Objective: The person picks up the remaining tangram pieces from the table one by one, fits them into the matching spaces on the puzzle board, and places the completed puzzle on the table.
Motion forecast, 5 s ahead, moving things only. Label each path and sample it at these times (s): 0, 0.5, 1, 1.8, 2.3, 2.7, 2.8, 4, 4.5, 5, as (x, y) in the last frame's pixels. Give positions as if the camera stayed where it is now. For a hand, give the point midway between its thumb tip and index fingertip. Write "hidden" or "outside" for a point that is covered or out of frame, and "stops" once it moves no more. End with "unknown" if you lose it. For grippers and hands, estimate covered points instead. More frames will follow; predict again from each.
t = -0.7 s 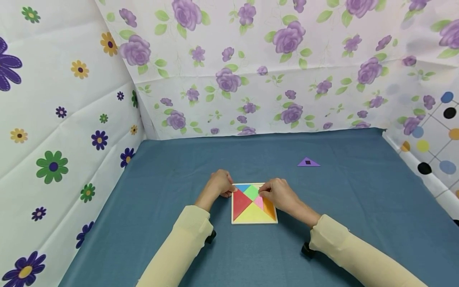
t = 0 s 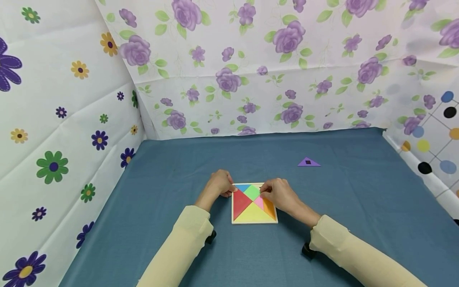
right hand: (257, 193) (260, 190) (272, 184) (296, 170) (303, 162) stops

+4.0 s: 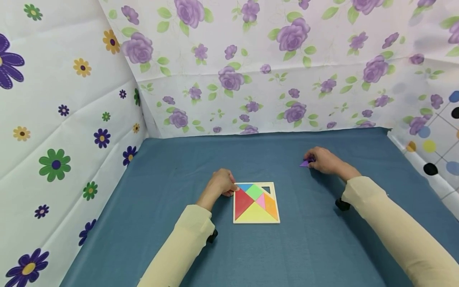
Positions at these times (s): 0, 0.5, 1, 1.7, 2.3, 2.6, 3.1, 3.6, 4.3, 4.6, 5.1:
purple triangle tangram piece: (308, 163) (307, 163) (308, 164) (307, 167) (308, 167) (309, 168) (308, 168) (307, 165) (302, 164) (298, 162) (291, 163)
right hand: (302, 162) (302, 161) (305, 161) (306, 165) (308, 165) (308, 164) (305, 163) (305, 162) (300, 160) (297, 158) (288, 160)

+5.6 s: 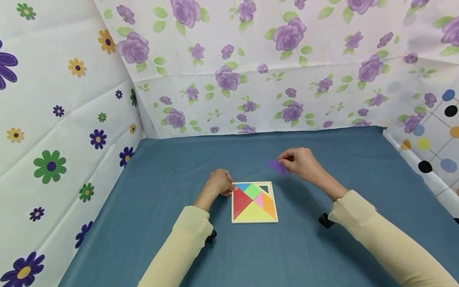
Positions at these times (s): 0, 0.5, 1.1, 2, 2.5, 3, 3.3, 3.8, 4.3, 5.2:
purple triangle tangram piece: (278, 167) (271, 175) (266, 182) (264, 185) stops
right hand: (275, 161) (267, 169) (261, 175) (260, 179) (261, 180) stops

